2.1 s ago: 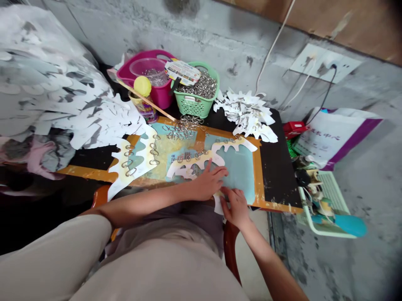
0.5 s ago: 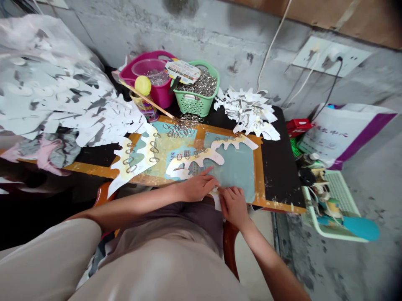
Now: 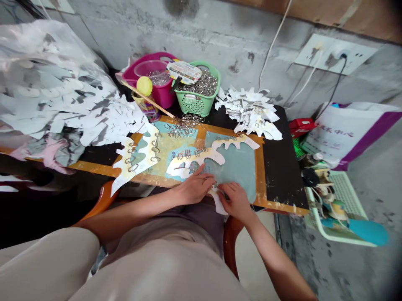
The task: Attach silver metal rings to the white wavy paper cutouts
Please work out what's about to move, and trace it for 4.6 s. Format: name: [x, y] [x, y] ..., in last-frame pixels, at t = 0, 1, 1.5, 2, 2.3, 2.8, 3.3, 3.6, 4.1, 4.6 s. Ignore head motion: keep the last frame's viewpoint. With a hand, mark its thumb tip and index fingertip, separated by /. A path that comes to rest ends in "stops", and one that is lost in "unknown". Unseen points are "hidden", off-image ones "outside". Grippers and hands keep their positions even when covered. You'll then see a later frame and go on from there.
white wavy paper cutout with rings: [217, 199] [216, 197] [214, 204] [212, 185] [207, 173] [203, 180] [208, 177] stops
left hand: [210, 186]/[214, 187] [203, 196]/[211, 189] [210, 191]/[206, 194] [188, 172]/[197, 170] [210, 183]/[208, 184] [211, 191]/[206, 187] [213, 186]/[207, 191] [216, 184]/[205, 190] [212, 180]/[207, 186] [211, 185]/[209, 187]
right hand: [220, 193]/[217, 191] [216, 187]/[218, 191] [216, 189]/[218, 194] [225, 182]/[224, 184] [218, 187]/[213, 187] [217, 182]/[213, 180] [217, 186]/[218, 187] [234, 182]/[230, 175] [221, 181]/[214, 180] [218, 177]/[217, 177]

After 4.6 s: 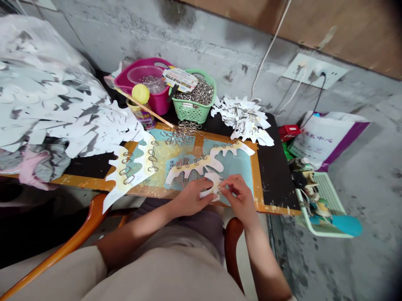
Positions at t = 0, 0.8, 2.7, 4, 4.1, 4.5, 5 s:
white wavy paper cutout with rings: [212, 186] [215, 188] [207, 197] [208, 192] [208, 192] [209, 191] [205, 180]
left hand: [215, 194]/[213, 196] [222, 194]/[202, 199] unknown
right hand: [222, 187]/[221, 187] [222, 190]/[228, 172] [216, 199]/[218, 206] [218, 195]/[218, 201] [218, 197]/[217, 201] [228, 201]/[220, 199] [216, 196]/[215, 196]

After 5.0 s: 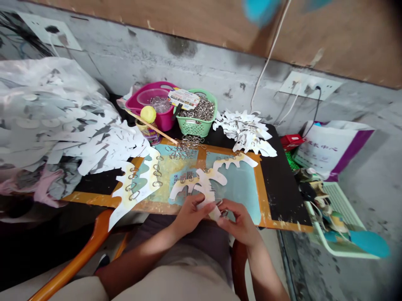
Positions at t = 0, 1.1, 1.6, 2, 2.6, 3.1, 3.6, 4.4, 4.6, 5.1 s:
white wavy paper cutout with rings: [209, 196] [207, 209] [208, 209] [206, 205] [205, 212] [208, 200] [205, 204] [205, 209] [221, 200] [284, 123]
left hand: [214, 205]/[204, 213] [213, 208]/[199, 215] [215, 217]/[201, 213] [205, 198]/[199, 208] [207, 202]/[202, 214] [203, 204]/[205, 203] [209, 197]/[205, 202] [205, 197]/[207, 208] [189, 196]/[207, 205] [189, 199]/[193, 200]
right hand: [220, 214]/[219, 213] [219, 202]/[217, 206] [215, 202]/[223, 186] [223, 200]/[219, 193] [220, 212]/[209, 213] [214, 199]/[212, 202] [210, 205]/[212, 212] [212, 201]/[212, 210] [233, 199]/[231, 207] [300, 121]/[294, 130]

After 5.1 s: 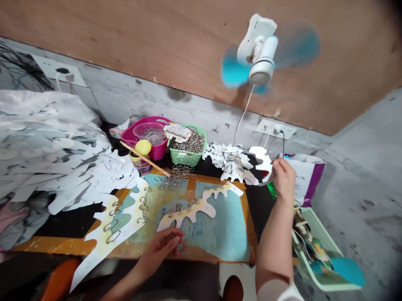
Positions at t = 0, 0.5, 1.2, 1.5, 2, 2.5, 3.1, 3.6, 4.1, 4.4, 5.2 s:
white wavy paper cutout with rings: [262, 161] [253, 170] [246, 178] [247, 179] hidden hidden hidden hidden hidden hidden hidden
white wavy paper cutout with rings: hidden hidden hidden hidden hidden [240, 177] [232, 213] [206, 247] [203, 250] [204, 251] [202, 253]
left hand: [180, 237]/[184, 238] [183, 240]/[185, 243] [191, 243]/[191, 248] [189, 244]/[190, 250] [190, 244]/[191, 250] [190, 245]/[191, 249] [210, 232]/[207, 211] [193, 247]/[192, 227] [195, 244]/[205, 239] [201, 241]/[204, 235] [199, 240]/[200, 239]

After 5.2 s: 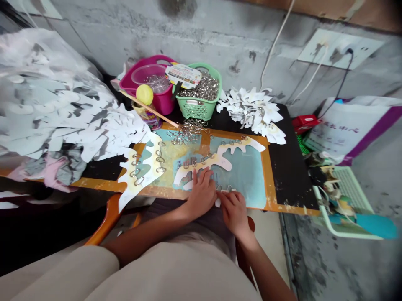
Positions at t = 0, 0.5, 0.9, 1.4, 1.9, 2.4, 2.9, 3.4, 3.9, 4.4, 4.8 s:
left hand: [213, 188]/[215, 187] [214, 203]/[220, 185] [213, 196]/[221, 187] [217, 194]/[219, 190] [219, 192]/[219, 195] [217, 196]/[220, 189] [218, 192]/[218, 194] [216, 193]/[217, 196] [214, 205]/[217, 196] [214, 190]/[215, 180] [222, 195]/[220, 195]
right hand: [225, 202]/[217, 191] [225, 203]/[218, 192] [224, 198]/[219, 193] [224, 193]/[222, 195] [225, 196]/[221, 194] [224, 192]/[222, 194] [225, 193]/[222, 193] [224, 198]/[221, 196] [236, 190]/[233, 184] [223, 194]/[223, 194] [229, 193]/[226, 190]

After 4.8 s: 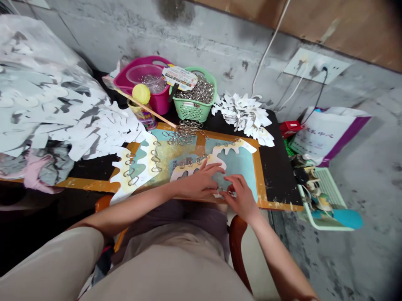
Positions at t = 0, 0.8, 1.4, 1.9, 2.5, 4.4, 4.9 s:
white wavy paper cutout with rings: [217, 191] [204, 188] [200, 197] [194, 185] [200, 190] hidden hidden
left hand: [217, 193]/[215, 194] [201, 189]/[197, 203] [205, 203]/[194, 215] [194, 192]/[190, 192] [207, 196]/[192, 205] unknown
right hand: [223, 191]/[221, 188] [213, 188]/[211, 196] [211, 189]/[210, 201] [204, 190]/[205, 197] [208, 189]/[210, 196] unknown

